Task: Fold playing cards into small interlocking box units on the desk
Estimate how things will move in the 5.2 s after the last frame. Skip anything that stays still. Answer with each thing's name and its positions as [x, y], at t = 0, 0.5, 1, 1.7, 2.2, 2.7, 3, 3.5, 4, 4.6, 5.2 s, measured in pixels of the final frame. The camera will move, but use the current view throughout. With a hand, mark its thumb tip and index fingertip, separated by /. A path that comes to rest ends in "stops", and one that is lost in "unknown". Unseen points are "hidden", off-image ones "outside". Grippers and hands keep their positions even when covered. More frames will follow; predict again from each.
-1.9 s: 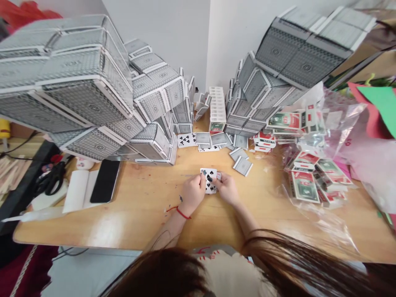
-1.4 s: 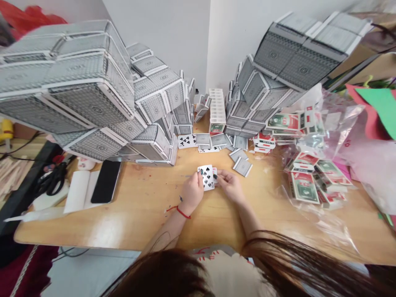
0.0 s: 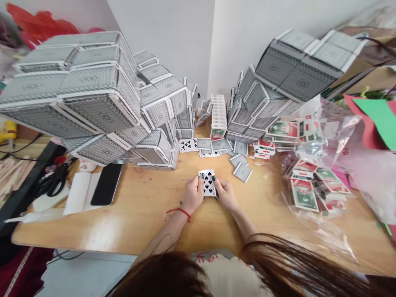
left hand: [203, 178]/[202, 188] [207, 180]/[208, 179] [210, 175]/[210, 176] [200, 176]/[201, 171] [200, 178]/[199, 168] [201, 178]/[200, 168] [201, 178]/[200, 168] [203, 178]/[201, 169] [202, 178]/[201, 170] [202, 177]/[201, 172] [203, 177]/[206, 173]
right hand: [214, 179]/[215, 191] [209, 182]/[211, 192] [206, 185]/[207, 192] [212, 181]/[213, 168] [213, 179]/[213, 167] [214, 180]/[214, 166] [214, 179]/[212, 167] [215, 177]/[212, 167] [215, 178]/[213, 168] [214, 179]/[213, 171] [215, 177]/[215, 176]

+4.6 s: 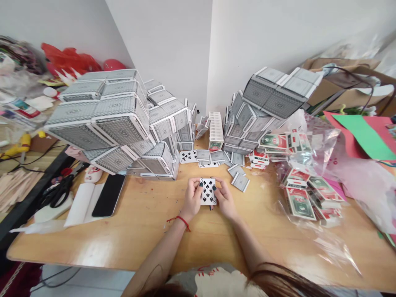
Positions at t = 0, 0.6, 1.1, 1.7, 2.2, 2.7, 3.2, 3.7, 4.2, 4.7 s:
pair of grey-backed playing cards: [208, 191] [209, 192] [210, 196] [209, 198] [209, 198] [207, 197] [210, 186] [205, 178] stops
left hand: [202, 186]/[201, 182] [203, 186]/[206, 183] [203, 187]/[207, 187] [203, 189]/[207, 190] [209, 187]/[210, 187] [207, 185]/[207, 189] [211, 174]/[209, 183] [201, 167]/[206, 169] [204, 173]/[208, 170] [202, 171]/[202, 159]
right hand: [213, 187]/[212, 180] [214, 186]/[214, 185] [216, 189]/[216, 188] [210, 188]/[209, 194] [213, 188]/[208, 191] [210, 189]/[206, 192] [214, 175]/[215, 183] [213, 177]/[213, 178] [212, 176]/[211, 176] [210, 176]/[210, 173]

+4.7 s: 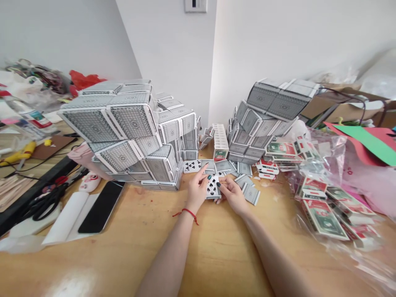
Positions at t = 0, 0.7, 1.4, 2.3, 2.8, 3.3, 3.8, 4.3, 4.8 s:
pair of grey-backed playing cards: [213, 186] [214, 188] [216, 192] [213, 192] [214, 194] [212, 192] [212, 196] [215, 198] [216, 199]
left hand: [209, 179]/[208, 166] [209, 184]/[210, 180] [207, 186]/[211, 187] [217, 185]/[216, 183] [215, 183]/[216, 186] [208, 182]/[210, 185] [210, 196]/[209, 185] [207, 194]/[211, 189] [209, 196]/[214, 188]
right hand: [218, 184]/[217, 182] [220, 185]/[222, 185] [220, 188]/[220, 186] [215, 189]/[210, 190] [213, 190]/[208, 192] [211, 193]/[210, 191] [215, 197]/[212, 193] [224, 198]/[218, 197] [222, 197]/[217, 197]

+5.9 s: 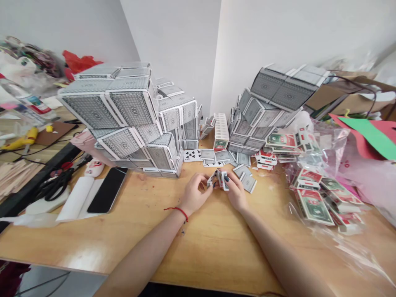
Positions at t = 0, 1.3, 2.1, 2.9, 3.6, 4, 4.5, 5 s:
pair of grey-backed playing cards: [218, 180] [212, 185] [214, 186] [219, 185] [216, 183] [214, 183] [212, 182] [211, 182]
left hand: [211, 187]/[209, 185] [212, 195]/[210, 197] [214, 197]/[213, 200] [216, 196]/[209, 191] [214, 196]/[213, 177] [213, 193]/[213, 177] [211, 191]/[209, 176] [211, 191]/[209, 177]
right hand: [225, 179]/[220, 173] [216, 186]/[213, 178] [217, 189]/[219, 177] [214, 194]/[220, 174] [219, 191]/[220, 174] [220, 194]/[217, 174] [220, 183]/[213, 185] [218, 183]/[216, 189]

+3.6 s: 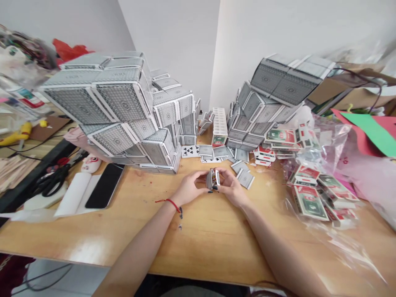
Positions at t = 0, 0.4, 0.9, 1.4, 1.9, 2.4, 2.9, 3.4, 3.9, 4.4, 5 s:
pair of grey-backed playing cards: [213, 180] [211, 180] [210, 178] [208, 179] [208, 177] [209, 178] [212, 184] [208, 187] [218, 172] stops
left hand: [211, 192]/[210, 174] [210, 190]/[210, 174] [208, 187]/[206, 172] [208, 187]/[206, 174] [205, 185]/[205, 172] [206, 187]/[208, 173] [208, 181]/[206, 184] [203, 174]/[203, 183] [200, 172]/[202, 165] [198, 160]/[198, 151] [194, 160]/[200, 154]
right hand: [216, 188]/[217, 171] [217, 190]/[214, 170] [217, 180]/[210, 181] [215, 179]/[213, 186] [211, 185]/[208, 176] [211, 187]/[207, 180] [213, 184]/[214, 186] [209, 186]/[208, 190] [221, 174]/[220, 172] stops

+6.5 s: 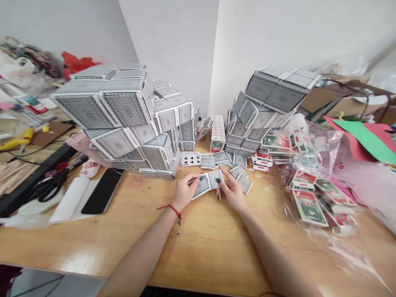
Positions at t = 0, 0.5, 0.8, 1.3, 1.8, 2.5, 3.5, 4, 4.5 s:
pair of grey-backed playing cards: [215, 179] [214, 181] [217, 182] [219, 187] [218, 189] [219, 191] [218, 191] stops
single grey-backed clubs playing card: [200, 186] [199, 186] [200, 187] [200, 191] [200, 191] [201, 192] [200, 192] [200, 193] [201, 196]
left hand: [200, 180]/[203, 177] [200, 180]/[202, 178] [201, 181]/[203, 179] [203, 184]/[205, 182] [204, 184]/[205, 183] [206, 185]/[206, 185] [206, 185]/[202, 181] [206, 185]/[201, 181] [210, 186]/[204, 182]
right hand: [220, 181]/[219, 169] [218, 182]/[218, 169] [215, 189]/[217, 170] [213, 200]/[214, 178] [212, 200]/[212, 181] [213, 203]/[211, 183] [211, 204]/[210, 183] [210, 204]/[209, 185] [208, 205]/[208, 184]

